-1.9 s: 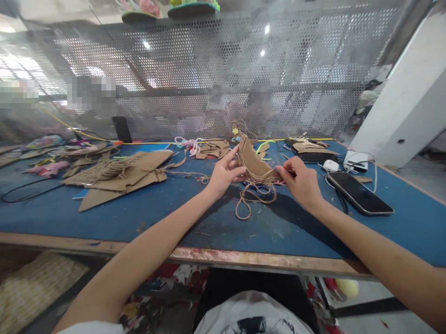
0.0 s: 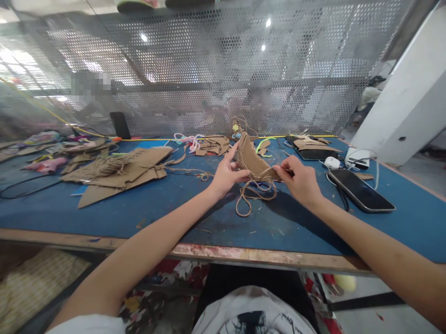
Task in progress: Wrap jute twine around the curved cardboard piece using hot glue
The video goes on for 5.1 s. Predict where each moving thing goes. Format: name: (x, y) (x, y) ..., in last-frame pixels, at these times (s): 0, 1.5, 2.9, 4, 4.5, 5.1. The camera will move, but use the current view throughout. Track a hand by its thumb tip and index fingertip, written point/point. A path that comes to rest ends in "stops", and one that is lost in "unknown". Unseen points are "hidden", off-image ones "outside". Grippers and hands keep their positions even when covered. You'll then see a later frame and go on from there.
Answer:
curved cardboard piece edged with twine: (253, 161) (251, 162) (248, 162) (261, 186) (232, 161) (219, 150)
pink hot glue gun: hidden hidden (288, 168) (288, 168) (287, 174) (272, 172)
loose length of jute twine: (254, 190) (253, 191) (251, 194) (245, 208) (248, 189) (248, 189)
left hand: (252, 172)/(236, 143) (259, 178)/(239, 138) (262, 182)/(237, 138) (267, 200)/(267, 161) (244, 168)/(226, 146) (234, 160)/(209, 138)
right hand: (276, 168)/(283, 173) (273, 172)/(280, 177) (268, 178)/(275, 185) (259, 189)/(270, 189) (295, 183)/(298, 176) (265, 181)/(278, 182)

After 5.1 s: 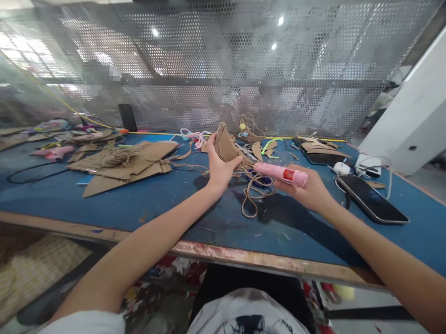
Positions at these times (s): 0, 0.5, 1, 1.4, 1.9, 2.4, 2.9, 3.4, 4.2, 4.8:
curved cardboard piece edged with twine: (227, 148) (232, 149) (229, 146) (229, 145) (229, 144) (237, 163) (258, 173) (253, 166) (249, 165) (244, 153)
pink hot glue gun: (282, 173) (279, 177) (282, 176) (282, 176) (282, 174) (306, 156) (299, 169) stops
loose length of jute twine: (254, 190) (254, 190) (254, 190) (254, 190) (254, 190) (254, 190) (252, 202) (252, 200) (253, 200) (257, 197)
left hand: (241, 158)/(218, 134) (247, 160)/(225, 135) (244, 158)/(223, 131) (244, 157)/(224, 130) (241, 157)/(224, 127) (246, 166)/(233, 150) (269, 178)/(261, 158) (261, 170)/(252, 155) (262, 168)/(247, 154) (257, 160)/(246, 152)
right hand: (275, 182)/(287, 184) (271, 183)/(290, 188) (275, 181)/(293, 187) (276, 182)/(293, 186) (277, 181)/(289, 185) (299, 166)/(303, 165) (271, 180)/(267, 167) (270, 191)/(266, 187) (268, 190)/(265, 180) (299, 167)/(302, 157)

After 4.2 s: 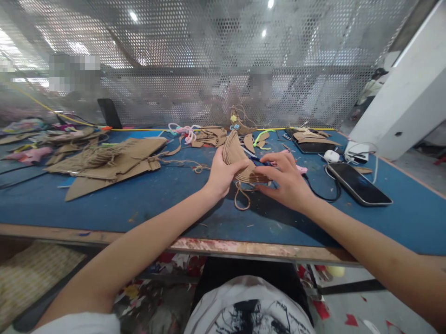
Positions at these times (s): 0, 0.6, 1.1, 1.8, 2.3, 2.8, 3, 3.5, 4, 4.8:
curved cardboard piece edged with twine: (238, 159) (232, 146) (240, 156) (234, 153) (238, 156) (234, 153) (232, 152) (227, 148) (227, 148) (237, 157)
pink hot glue gun: (296, 165) (296, 165) (285, 161) (270, 167) (265, 174) stops
left hand: (251, 160)/(236, 147) (245, 153)/(235, 145) (239, 153)/(237, 150) (226, 139)/(240, 140) (230, 139)/(247, 133) (225, 139)/(243, 132) (222, 138)/(241, 130) (215, 134)/(233, 127) (216, 134)/(235, 127) (228, 143)/(247, 138)
right hand: (258, 182)/(254, 173) (289, 157)/(291, 148) (294, 169)/(296, 164) (268, 179)/(281, 178) (264, 185)/(278, 184) (265, 183)/(278, 182) (266, 182)/(278, 183) (268, 180)/(277, 181) (266, 182)/(279, 182) (264, 183)/(279, 185)

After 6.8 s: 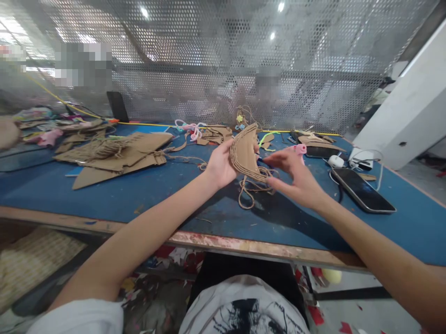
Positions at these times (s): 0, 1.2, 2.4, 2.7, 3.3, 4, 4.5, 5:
curved cardboard piece edged with twine: (245, 154) (249, 188) (251, 183) (256, 186) (254, 185) (255, 186) (260, 188) (286, 166)
loose length of jute twine: (250, 190) (250, 204) (251, 199) (265, 172) (259, 197) (259, 196) (265, 201) (269, 189)
left hand: (234, 140)/(255, 137) (259, 158)/(266, 170) (249, 198)/(247, 180) (258, 200)/(252, 178) (252, 195)/(246, 177) (248, 195)/(245, 178) (251, 195)/(252, 181) (296, 161)/(297, 143)
right hand: (269, 179)/(271, 161) (254, 199)/(255, 203) (258, 196)/(257, 202) (261, 200)/(258, 205) (262, 200)/(261, 205) (263, 194)/(262, 199) (268, 190)/(265, 179) (297, 158)/(291, 153)

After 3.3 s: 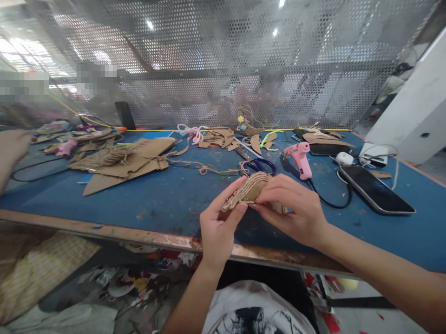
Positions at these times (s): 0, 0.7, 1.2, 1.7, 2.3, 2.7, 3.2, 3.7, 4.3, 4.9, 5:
curved cardboard piece edged with twine: (252, 188) (253, 189) (259, 191) (293, 166) (287, 161) (288, 164) (281, 164) (278, 167) (270, 178) (258, 171) (262, 181)
loose length of jute twine: (251, 203) (252, 202) (257, 207) (260, 194) (261, 188) (260, 188) (263, 191) (257, 192) (246, 200) (244, 193) (244, 193)
left hand: (248, 199)/(242, 181) (243, 199)/(241, 182) (246, 200)/(247, 184) (291, 163)/(293, 143) (282, 156)/(281, 143) (284, 160)/(279, 145) (279, 160)/(267, 149) (277, 160)/(255, 141) (277, 162)/(263, 150) (268, 167)/(265, 167) (270, 175)/(266, 172)
right hand: (258, 205)/(256, 210) (259, 198)/(259, 203) (264, 194)/(259, 183) (295, 159)/(288, 154) (288, 163)/(282, 150) (290, 163)/(280, 153) (279, 169)/(277, 156) (283, 167)/(275, 167) (278, 168)/(277, 174) (329, 130)/(325, 134) (330, 131)/(326, 135)

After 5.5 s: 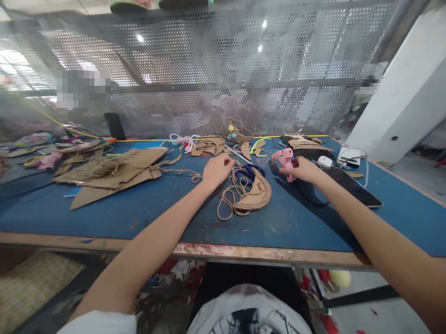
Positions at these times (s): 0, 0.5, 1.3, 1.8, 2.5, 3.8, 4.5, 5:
translucent glue stick: (238, 155) (238, 155) (248, 137) (256, 122) (294, 139) (314, 146) (328, 130) (339, 117)
left hand: (233, 163)/(233, 168) (204, 154)/(208, 161) (245, 160)/(247, 159) (257, 124)/(260, 124) (289, 123)/(293, 117) (282, 149)/(290, 147) (276, 150)/(287, 145) (278, 151)/(288, 152)
right hand: (280, 170)/(289, 167) (277, 175)/(288, 177) (292, 149)/(297, 157) (302, 140)/(304, 133) (290, 143)/(286, 143) (315, 144)/(319, 149) (304, 139)/(304, 144) (297, 139)/(300, 147)

